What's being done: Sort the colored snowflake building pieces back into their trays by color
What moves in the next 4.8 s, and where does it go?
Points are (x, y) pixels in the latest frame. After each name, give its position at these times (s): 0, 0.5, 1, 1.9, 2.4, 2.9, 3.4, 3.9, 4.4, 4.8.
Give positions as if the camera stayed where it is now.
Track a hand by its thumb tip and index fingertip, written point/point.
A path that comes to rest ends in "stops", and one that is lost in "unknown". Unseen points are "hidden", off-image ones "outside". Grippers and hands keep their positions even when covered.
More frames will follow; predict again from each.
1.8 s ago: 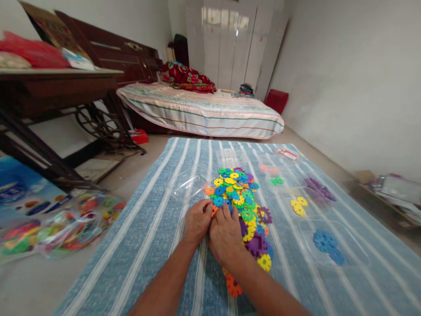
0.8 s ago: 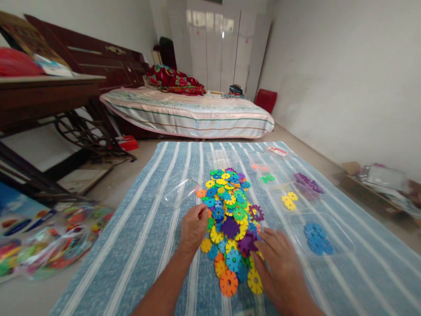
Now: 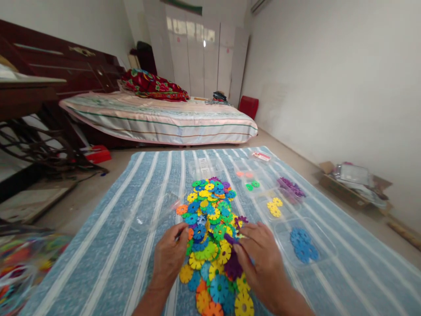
purple gear piece: (232, 240) (292, 187) hidden hidden hidden hidden hidden hidden hidden hidden
purple toothed ring piece: (241, 223) (241, 223) (242, 227) (291, 180) (291, 180) (291, 180) hidden hidden hidden hidden
purple square frame piece: (234, 264) (234, 264) (234, 264) (234, 264) (236, 269) (269, 207) (286, 179) hidden hidden hidden
right hand: (243, 244)/(238, 242) (290, 188)/(295, 193) (253, 232)/(242, 222) (287, 177)/(294, 174) (243, 283)/(235, 269) (273, 214)/(271, 212) (297, 180)/(297, 177) (291, 176)/(289, 173) (234, 276)/(236, 256) (241, 284)/(241, 280)

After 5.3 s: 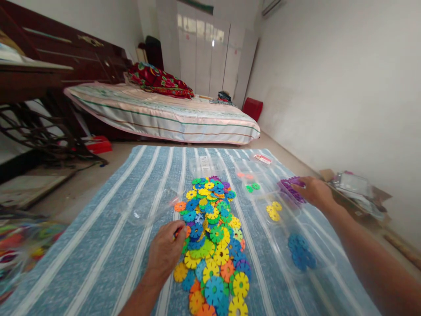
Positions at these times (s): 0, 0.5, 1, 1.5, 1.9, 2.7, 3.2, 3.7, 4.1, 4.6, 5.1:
purple square plate piece: (294, 183) (286, 188) hidden hidden hidden hidden hidden hidden hidden hidden hidden
yellow snowflake piece: (235, 223) (235, 223) (229, 236) (271, 213) (271, 216) (271, 216) (271, 216) hidden hidden hidden hidden
large yellow snowflake piece: hidden (217, 263) (217, 263) (217, 263) (217, 263) (217, 263) (217, 263) (217, 263) (219, 263) (273, 218) (274, 217)
right hand: (293, 185)/(295, 184) (243, 230)/(240, 225) (229, 238)/(227, 239) (260, 212)/(261, 208) (230, 245)/(226, 239) (238, 238)/(235, 229) (228, 247)/(224, 248) (241, 245)/(240, 235) (223, 270)/(219, 265) (265, 215)/(263, 214) (217, 248)/(217, 236)

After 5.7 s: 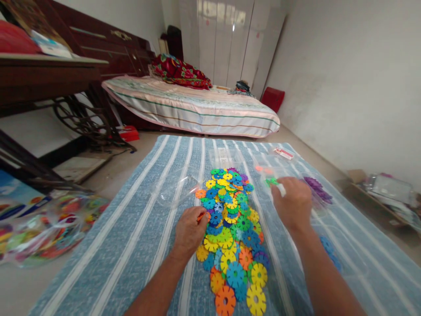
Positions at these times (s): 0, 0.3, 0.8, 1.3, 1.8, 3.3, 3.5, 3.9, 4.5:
green snowflake piece: (243, 224) (243, 224) (242, 217) (277, 185) (277, 185) hidden hidden hidden hidden
small dark blue snowflake piece: hidden hidden hidden hidden hidden (212, 200) (183, 187) hidden hidden
left hand: (206, 214)/(208, 217) (206, 215)/(208, 217) (206, 214)/(208, 217) (207, 214)/(208, 217) (206, 215)/(209, 217) (210, 201)/(215, 199) (180, 185)/(184, 187) (186, 194)/(183, 194) (183, 219)/(184, 211)
right hand: (271, 189)/(271, 190) (248, 220)/(245, 222) (244, 224)/(241, 226) (258, 195)/(258, 196) (247, 230)/(244, 226) (250, 216)/(247, 214) (254, 213)/(249, 212) stops

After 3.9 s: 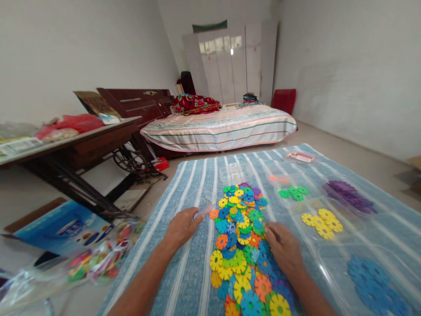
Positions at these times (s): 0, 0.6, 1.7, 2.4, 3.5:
left hand: (200, 215)/(199, 214) (198, 240)/(200, 232) (251, 231)/(248, 229) (241, 224)/(243, 232) (249, 242)/(245, 239)

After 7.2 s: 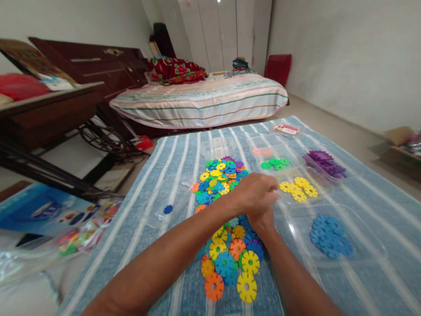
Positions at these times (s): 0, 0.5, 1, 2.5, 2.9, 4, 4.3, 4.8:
large yellow snowflake piece: (218, 250) (211, 253) (219, 236) (293, 189) (293, 189) hidden hidden hidden
lime green snowflake piece: hidden hidden hidden hidden hidden (164, 201) (169, 199) (176, 197)
left hand: (274, 197)/(275, 200) (214, 250)/(208, 255) (216, 234)/(213, 241) (213, 235)/(220, 237) (216, 233)/(219, 239) (166, 198)/(166, 204) (169, 196)/(171, 201) (175, 194)/(178, 198)

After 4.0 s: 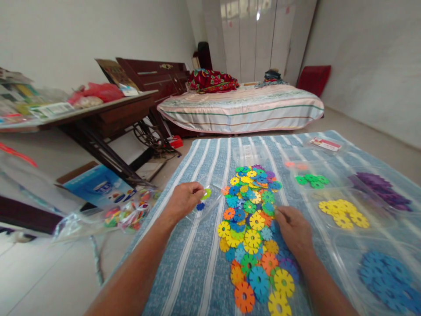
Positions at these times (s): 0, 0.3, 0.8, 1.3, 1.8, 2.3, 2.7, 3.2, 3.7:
lime green snowflake piece: (207, 194) (207, 194) (211, 193) (219, 194) (219, 200) stops
lime green snowflake piece: (233, 240) (233, 240) (233, 240) (233, 240) (233, 240) hidden hidden hidden (219, 194)
left hand: (205, 192)/(204, 198) (205, 191)/(206, 196) (209, 190)/(211, 194) (219, 193)/(215, 196) (212, 218)/(206, 223) (236, 243)/(236, 245) (241, 241)/(239, 240) (246, 244)/(246, 246) (215, 194)/(216, 200)

